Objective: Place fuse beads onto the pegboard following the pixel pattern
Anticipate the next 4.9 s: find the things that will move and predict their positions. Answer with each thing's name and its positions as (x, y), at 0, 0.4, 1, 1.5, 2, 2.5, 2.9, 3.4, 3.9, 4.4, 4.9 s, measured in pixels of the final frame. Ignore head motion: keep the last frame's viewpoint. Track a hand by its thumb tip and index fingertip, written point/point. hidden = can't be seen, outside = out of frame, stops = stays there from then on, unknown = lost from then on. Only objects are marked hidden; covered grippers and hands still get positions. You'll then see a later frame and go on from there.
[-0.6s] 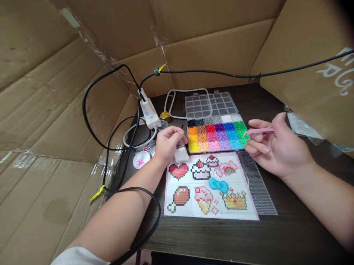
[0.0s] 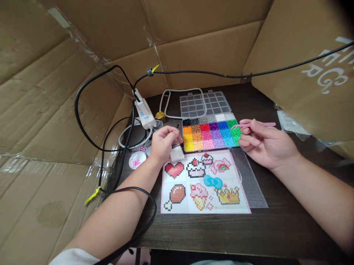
pink tweezers: (254, 125) (253, 127) (257, 123) (252, 126) (241, 136) (238, 137) (236, 137) (234, 141) (247, 134) (250, 130) (253, 130)
left hand: (180, 132)/(178, 134) (180, 131)/(179, 134) (175, 131)/(163, 117) (187, 157)/(175, 154) outside (269, 252)/(282, 229) (265, 243)/(280, 227) (265, 241)/(280, 229) (263, 237)/(279, 228) stops
right hand: (245, 122)/(242, 122) (244, 126)/(244, 125) (248, 120)/(245, 122) (244, 128)/(237, 128) (235, 145)/(230, 144) (227, 147)/(225, 146) (224, 144)/(222, 143) (220, 147)/(219, 146) (230, 137)/(228, 136) (233, 132)/(234, 129) (237, 130)/(236, 127)

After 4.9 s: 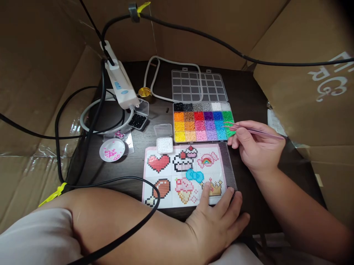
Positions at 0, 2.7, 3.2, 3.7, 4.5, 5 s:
pink tweezers: (254, 132) hidden hidden hidden (242, 146) (240, 144)

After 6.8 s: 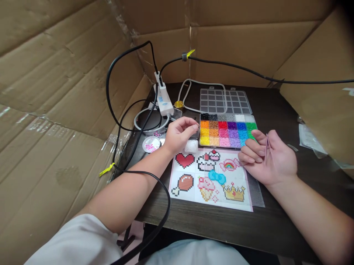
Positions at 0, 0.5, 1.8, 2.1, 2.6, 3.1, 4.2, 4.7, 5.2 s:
pink tweezers: (266, 149) (267, 147) (286, 118) (283, 118) (280, 118) stops
right hand: (267, 131)/(255, 133) (269, 127)/(255, 134) (297, 120)/(297, 120) (294, 121)/(294, 119) (286, 115)/(292, 119) (284, 110)/(287, 116) (273, 112)/(272, 115) stops

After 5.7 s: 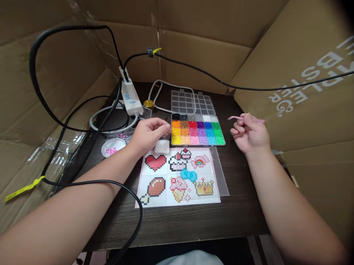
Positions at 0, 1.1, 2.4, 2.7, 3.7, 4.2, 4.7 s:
pink tweezers: (246, 119) (261, 119) (219, 150) (217, 150) (224, 143) (235, 147) (239, 154)
right hand: (242, 112)/(244, 116) (259, 105)/(259, 105) (208, 151)/(206, 148) (205, 155)/(202, 151) (221, 142)/(219, 145) (231, 136)/(235, 151) (241, 153)/(242, 160)

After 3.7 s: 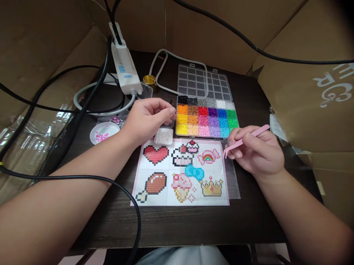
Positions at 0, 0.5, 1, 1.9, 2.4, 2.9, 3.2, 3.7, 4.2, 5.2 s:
pink tweezers: (247, 138) (261, 145) (267, 155) (249, 148) (250, 146) (247, 144) (245, 142) (239, 140) (259, 135) (252, 133)
right hand: (243, 137)/(238, 141) (261, 130)/(258, 149) (278, 156)/(266, 162) (247, 154)/(242, 157) (244, 152)/(241, 152) (242, 150)/(238, 149) (241, 149)/(234, 146) (241, 139)/(236, 140) (249, 137)/(236, 134) (246, 134)/(231, 126)

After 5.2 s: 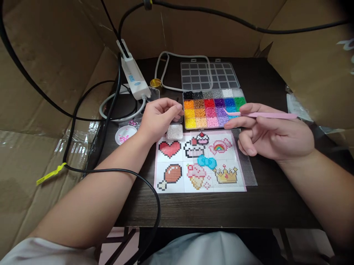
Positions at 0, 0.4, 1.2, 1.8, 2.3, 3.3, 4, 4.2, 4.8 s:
pink tweezers: (260, 115) (260, 112) (257, 114) (250, 126) (254, 130) (255, 125) (255, 121) (252, 123) (253, 125)
left hand: (182, 106)/(182, 109) (183, 106)/(181, 110) (181, 106)/(180, 109) (181, 106)/(179, 110) (182, 107)/(180, 110) (181, 106)/(180, 110) (179, 103)/(177, 108) (178, 103)/(179, 106) (144, 97)/(153, 85)
right hand: (253, 117)/(238, 112) (255, 113)/(239, 111) (246, 115)/(242, 118) (233, 128)/(230, 129) (232, 129)/(231, 132) (233, 127)/(231, 121) (236, 122)/(235, 120) (234, 124)/(233, 122) (240, 127)/(235, 125)

